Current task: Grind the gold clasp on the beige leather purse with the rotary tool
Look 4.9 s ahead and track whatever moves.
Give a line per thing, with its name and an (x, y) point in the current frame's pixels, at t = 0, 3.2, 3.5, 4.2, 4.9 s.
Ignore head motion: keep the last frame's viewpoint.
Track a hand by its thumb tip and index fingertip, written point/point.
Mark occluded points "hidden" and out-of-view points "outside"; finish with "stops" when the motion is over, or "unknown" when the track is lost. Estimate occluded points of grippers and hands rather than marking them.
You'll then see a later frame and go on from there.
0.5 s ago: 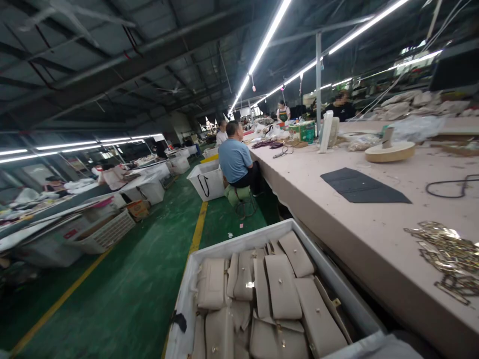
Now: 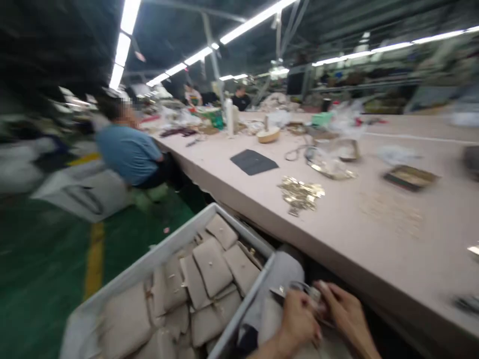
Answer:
beige leather purse: (288, 327) hidden (283, 298) (312, 332) (312, 333)
gold clasp plate: hidden hidden (307, 211) (316, 289) (316, 291)
right hand: (317, 283)/(316, 300) (294, 216)/(290, 218) (307, 218)/(305, 210) (321, 281)/(320, 284) (321, 282)/(320, 285)

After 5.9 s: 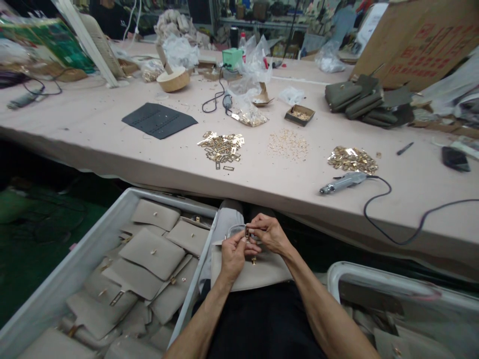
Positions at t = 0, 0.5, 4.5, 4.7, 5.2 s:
beige leather purse: (251, 266) (252, 266) (256, 259) (257, 252) (257, 249)
grey corded rotary tool: (344, 182) (344, 182) (339, 158) (340, 153) (321, 147)
right hand: (250, 229)/(247, 229) (249, 231)/(247, 230) (329, 152)/(330, 158) (327, 150)/(328, 156) (312, 145)/(316, 151)

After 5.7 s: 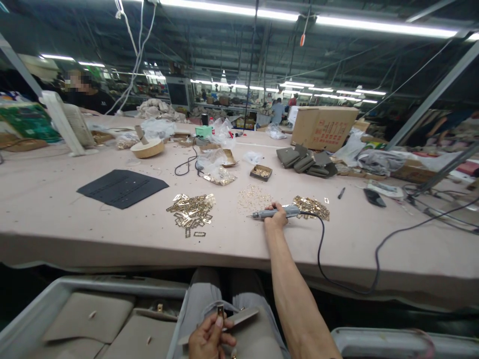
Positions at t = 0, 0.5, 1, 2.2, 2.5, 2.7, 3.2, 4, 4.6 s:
beige leather purse: (238, 341) (237, 341) (238, 345) outside outside outside outside outside outside
gold clasp plate: (220, 311) (220, 312) (220, 313) (223, 322) stops
grey corded rotary tool: (276, 212) (277, 213) (277, 213) (255, 284) (255, 286) (254, 288) (241, 299) (229, 297) (273, 282)
left hand: (228, 316)/(225, 317) (227, 315)/(225, 317) (224, 318)/(226, 317) (227, 323)/(231, 328) (227, 325)/(231, 330) (227, 327)/(231, 331) (227, 327)/(232, 342) (225, 330)/(229, 346) (229, 328)/(232, 334)
right hand: (277, 200)/(279, 206) (278, 201)/(279, 207) (277, 202)/(281, 208) (245, 269)/(249, 272) (243, 270)/(248, 274) (242, 272)/(245, 276) (218, 296)/(223, 301) (205, 308)/(217, 305) (260, 272)/(265, 272)

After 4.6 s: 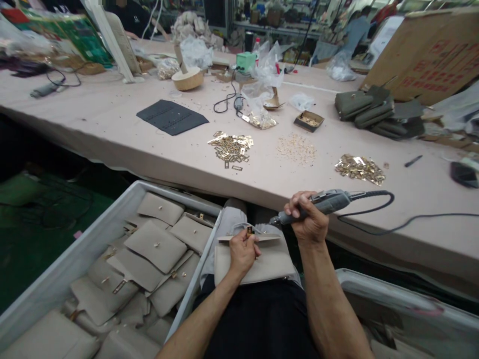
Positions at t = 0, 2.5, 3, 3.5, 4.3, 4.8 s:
beige leather purse: (254, 259) hidden hidden (262, 239) (254, 254) (252, 255)
gold clasp plate: (249, 230) hidden hidden (250, 220) (252, 225) (251, 226)
grey corded rotary tool: (313, 207) (315, 156) (316, 156) (322, 154) (292, 212) (281, 215)
right hand: (301, 197)/(304, 200) (316, 146)/(319, 151) (316, 146)/(320, 152) (326, 142)/(326, 150) (283, 202)/(288, 204) (270, 206)/(273, 208)

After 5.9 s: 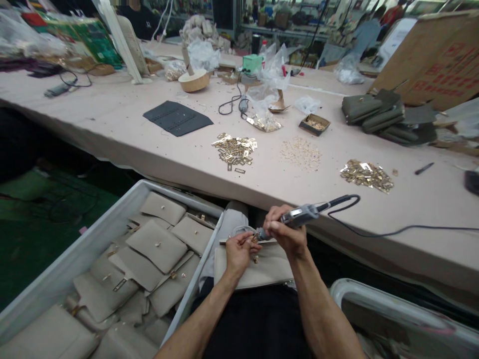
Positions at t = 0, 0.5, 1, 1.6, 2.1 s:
beige leather purse: (253, 264) (254, 264) (259, 262) (263, 259) (263, 259)
gold clasp plate: (254, 238) (250, 234) (250, 231) (253, 228) (253, 227)
grey corded rotary tool: (288, 220) (354, 196) (337, 190) stops
right hand: (272, 224)/(274, 222) (345, 185)/(355, 189) (334, 185)/(341, 192) stops

